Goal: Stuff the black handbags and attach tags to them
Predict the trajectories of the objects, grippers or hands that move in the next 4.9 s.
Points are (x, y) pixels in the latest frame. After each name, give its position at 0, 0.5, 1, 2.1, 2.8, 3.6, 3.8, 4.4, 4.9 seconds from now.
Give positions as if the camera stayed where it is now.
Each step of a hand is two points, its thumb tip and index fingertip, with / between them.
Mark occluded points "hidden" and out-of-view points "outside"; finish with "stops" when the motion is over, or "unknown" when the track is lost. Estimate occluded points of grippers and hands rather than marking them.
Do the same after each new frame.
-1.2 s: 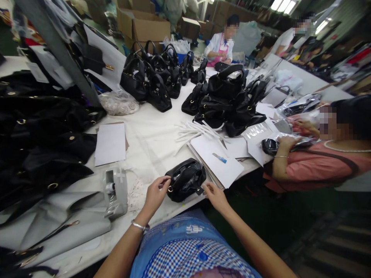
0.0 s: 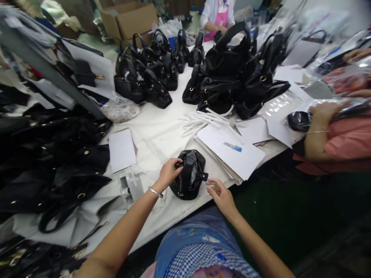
paper hang tag: hidden hidden hidden hidden hidden hidden hidden (172, 197) (175, 209)
left hand: (181, 168)/(183, 163) (173, 174)/(177, 165) (183, 170)/(186, 162) (180, 162)/(183, 160) (150, 180)/(153, 176) (153, 208)/(153, 202) (154, 206)/(152, 203) (147, 207)/(152, 209) (177, 201)/(179, 203)
right hand: (208, 187)/(209, 182) (198, 188)/(200, 187) (193, 176)/(194, 174) (191, 171)/(191, 166) (199, 179)/(201, 173) (165, 206)/(159, 200) (161, 205)/(156, 199) (180, 197)/(179, 197) (180, 206)/(176, 199)

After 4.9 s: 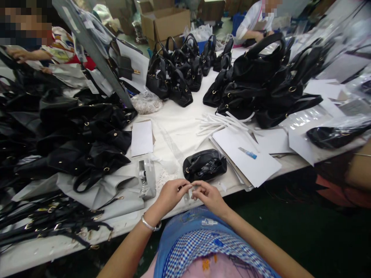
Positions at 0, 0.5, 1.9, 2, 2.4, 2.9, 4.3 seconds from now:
paper hang tag: (188, 194) (194, 185) (188, 193) (191, 190) (189, 189) (191, 181) (192, 183)
left hand: (191, 187)/(193, 190) (184, 174)/(186, 171) (179, 174)/(182, 176) (179, 174)/(182, 174) (185, 177)/(187, 176) (189, 176)/(188, 174) (191, 178)/(190, 174)
right hand: (194, 192)/(190, 186) (198, 179)/(197, 179) (189, 193)/(186, 178) (188, 195)/(186, 179) (193, 185)/(190, 184) (194, 178)/(193, 176) (193, 180)/(193, 178)

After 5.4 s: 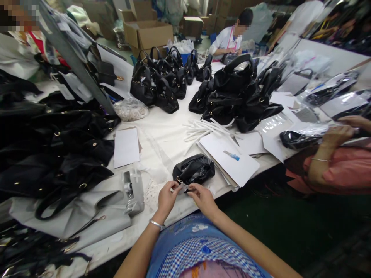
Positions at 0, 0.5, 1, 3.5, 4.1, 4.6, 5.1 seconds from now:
small black handbag: (194, 171) (194, 171) (192, 171) (195, 182) (196, 182) (200, 182) (202, 182)
paper hang tag: (182, 188) (197, 181) (200, 172) hidden hidden hidden hidden
left hand: (182, 187)/(180, 189) (196, 185)/(195, 182) (197, 188)/(198, 187) (206, 182)/(205, 181) (194, 177)/(192, 170) (193, 174)/(192, 170) (190, 172)/(190, 170)
right hand: (189, 193)/(188, 188) (205, 185)/(205, 173) (207, 172)/(204, 173) (207, 183)/(205, 180) (203, 182)/(201, 180) (204, 184)/(198, 178) (199, 180)/(196, 179)

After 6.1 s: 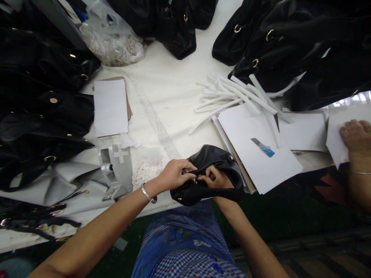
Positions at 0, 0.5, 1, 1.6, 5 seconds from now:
small black handbag: (207, 176) (202, 179) (197, 174) (203, 173) hidden
left hand: (196, 175)/(198, 171) (191, 171)/(194, 166) (192, 168)/(192, 166) (196, 172)/(196, 171) unknown
right hand: (201, 173)/(208, 179) (207, 184)/(201, 176) (209, 181)/(204, 177) (207, 180)/(200, 174) (264, 112)/(266, 108)

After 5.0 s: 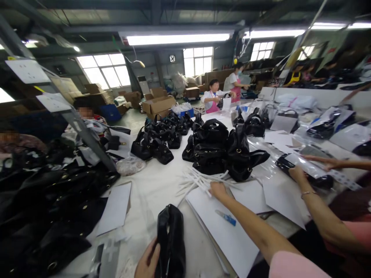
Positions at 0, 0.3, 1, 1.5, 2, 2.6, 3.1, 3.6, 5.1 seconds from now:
small black handbag: hidden (169, 251) (167, 240) (167, 240) (161, 237) (141, 244) (132, 250) (129, 254) (139, 243)
white foam tube: hidden hidden (203, 236) (173, 259) (180, 238) (174, 221) (167, 226) (160, 231) (167, 229)
right hand: (210, 189)/(212, 186) (214, 191)/(215, 191) (197, 211)/(196, 207) (185, 226)/(177, 222) (193, 213)/(186, 212) (178, 209)/(173, 212) (170, 228)/(170, 222) (164, 235)/(166, 225) (171, 228)/(171, 224)

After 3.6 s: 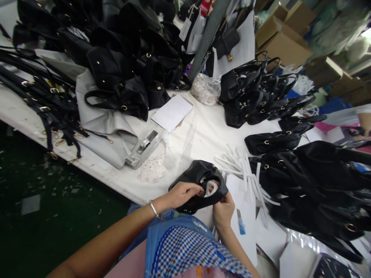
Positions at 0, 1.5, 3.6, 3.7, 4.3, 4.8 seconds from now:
small black handbag: (198, 186) (204, 183) (200, 177) (200, 177) (199, 176) (204, 179)
white foam tube: (213, 187) (214, 189) (215, 179) (216, 180) (209, 173) (210, 177)
left hand: (201, 193)/(207, 191) (213, 184)/(210, 180) (213, 172)/(214, 166) (210, 171)/(213, 167) (208, 169)/(211, 166) (209, 171)/(214, 165)
right hand: (211, 191)/(215, 185) (220, 195)/(218, 188) (213, 180)/(213, 180) (215, 181)/(214, 181) (212, 179)/(216, 175) (213, 178)/(211, 178)

